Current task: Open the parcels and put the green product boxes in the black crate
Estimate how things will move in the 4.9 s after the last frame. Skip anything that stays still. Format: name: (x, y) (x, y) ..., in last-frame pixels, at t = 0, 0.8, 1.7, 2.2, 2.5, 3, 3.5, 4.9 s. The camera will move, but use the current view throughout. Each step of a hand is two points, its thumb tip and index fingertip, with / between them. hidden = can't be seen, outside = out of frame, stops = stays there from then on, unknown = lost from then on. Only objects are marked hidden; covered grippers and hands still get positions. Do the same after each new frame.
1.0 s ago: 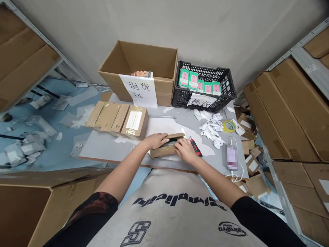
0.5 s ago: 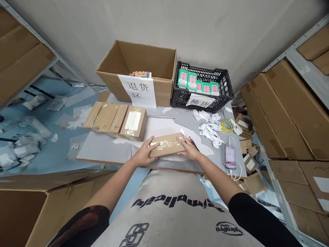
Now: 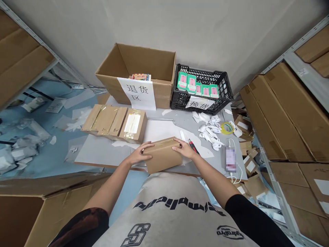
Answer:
small cardboard parcel with white label: (163, 155) (169, 142) (168, 144) (163, 144) stops
red and black utility knife: (193, 147) hidden (196, 145) (158, 142) (157, 142) (165, 142) (167, 141) (163, 142)
left hand: (153, 156)/(155, 146) (151, 138)/(153, 143) (159, 147)/(157, 137) (159, 149)/(156, 135) (158, 146)/(157, 135) stops
right hand: (173, 149)/(173, 140) (180, 138)/(181, 137) (198, 148)/(197, 146) (166, 143)/(161, 138) (168, 143)/(160, 139) (175, 143)/(166, 139) (179, 142)/(170, 138) (173, 143)/(165, 140)

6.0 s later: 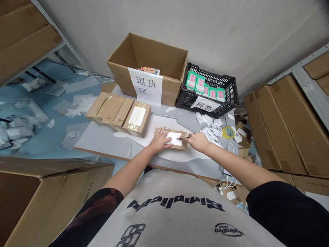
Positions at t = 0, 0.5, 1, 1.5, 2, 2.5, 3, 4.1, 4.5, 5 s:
red and black utility knife: (185, 138) (193, 140) (202, 141) (192, 141) (197, 148) (197, 151) (196, 153) (195, 151) (195, 148) (195, 148)
left hand: (173, 146)/(173, 142) (173, 145)/(176, 140) (177, 147)/(179, 141) (175, 150)/(178, 140) (175, 148)/(181, 140) (181, 149)/(184, 139) (182, 148)/(184, 140) (183, 151)/(185, 142) (181, 152)/(183, 142) (183, 152)/(185, 141)
right hand: (190, 141)/(182, 137) (200, 141)/(191, 138) (204, 144)/(201, 139) (187, 144)/(192, 140) (197, 150)/(195, 143) (197, 152)/(194, 145) (197, 154)/(193, 147) (197, 155)/(193, 147) (197, 152)/(193, 146) (197, 151)/(193, 144)

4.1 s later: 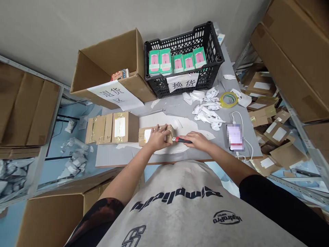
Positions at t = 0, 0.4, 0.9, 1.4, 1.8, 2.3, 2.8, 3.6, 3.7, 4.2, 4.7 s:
red and black utility knife: (182, 140) (182, 137) (182, 137) (179, 143) (177, 142) (178, 143) (179, 143) (203, 127) (195, 127) (185, 144) (184, 144)
right hand: (185, 144)/(179, 137) (185, 140)/(179, 135) (184, 140)/(179, 134) (180, 146)/(178, 137) (179, 146)/(179, 137) (177, 147)/(180, 139) (178, 147)/(181, 138) (197, 133)/(200, 124) (196, 132)/(198, 125) (183, 141)/(181, 137) (182, 141)/(179, 135)

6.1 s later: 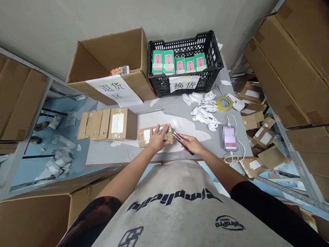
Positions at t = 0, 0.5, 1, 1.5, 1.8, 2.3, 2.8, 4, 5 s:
small cardboard parcel with white label: (155, 136) (154, 136) (154, 135) (155, 135) (154, 135) (154, 135) (154, 135) (154, 135) (150, 141)
red and black utility knife: (183, 142) (182, 144) (181, 143) (179, 139) (180, 139) (180, 140) (181, 140) (176, 130) (166, 130)
left hand: (172, 142)/(168, 126) (170, 142)/(168, 132) (171, 143)/(168, 134) (166, 133)/(167, 127) (166, 134)/(167, 126) (166, 134)/(167, 126) (168, 142)/(167, 126) (165, 133)/(165, 127) (154, 126)/(154, 124)
right hand: (181, 139)/(178, 133) (180, 142)/(177, 136) (180, 140)/(177, 134) (178, 136)/(176, 129) (178, 136)/(176, 130) (179, 137)/(176, 131) (179, 137)/(175, 132) (169, 138)/(178, 125) (157, 134)/(171, 127)

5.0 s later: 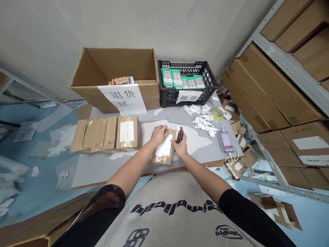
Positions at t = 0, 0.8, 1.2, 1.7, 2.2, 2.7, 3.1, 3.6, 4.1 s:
small cardboard parcel with white label: (164, 147) (171, 140) stops
red and black utility knife: (180, 136) (193, 134) (190, 131) (197, 149) (195, 150) (196, 151) (200, 145) (194, 145) (194, 149)
left hand: (168, 132)/(168, 130) (157, 134)/(155, 132) (179, 151)/(180, 141) (179, 152)/(181, 143) (184, 151)/(182, 139) (185, 153)/(181, 138) (184, 150)/(182, 136) (179, 141)/(179, 134) (182, 150)/(179, 134)
right hand: (172, 140)/(183, 133) (185, 140)/(193, 130) (184, 137)/(190, 128) (198, 147)/(193, 143) (194, 149)/(190, 143) (195, 149)/(190, 144) (200, 147)/(197, 140) (195, 144)/(191, 138) (193, 146)/(189, 141)

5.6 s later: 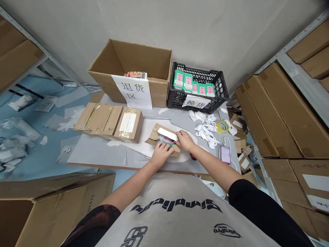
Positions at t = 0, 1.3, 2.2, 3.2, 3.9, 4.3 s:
small cardboard parcel with white label: (166, 141) (171, 142) (170, 142) (170, 142) (173, 136) (165, 131)
green and pink product box: (167, 142) (167, 142) (166, 140) (161, 137) (182, 125) (201, 115)
left hand: (170, 151)/(172, 151) (159, 148)/(161, 130) (159, 153)/(160, 129) (160, 154)/(160, 129) (165, 148)/(162, 127) (158, 143)/(152, 124)
right hand: (176, 142)/(176, 136) (186, 151)/(185, 135) (176, 144)/(175, 140) (175, 148)/(169, 137) (193, 143)/(188, 133) (209, 139)/(211, 128)

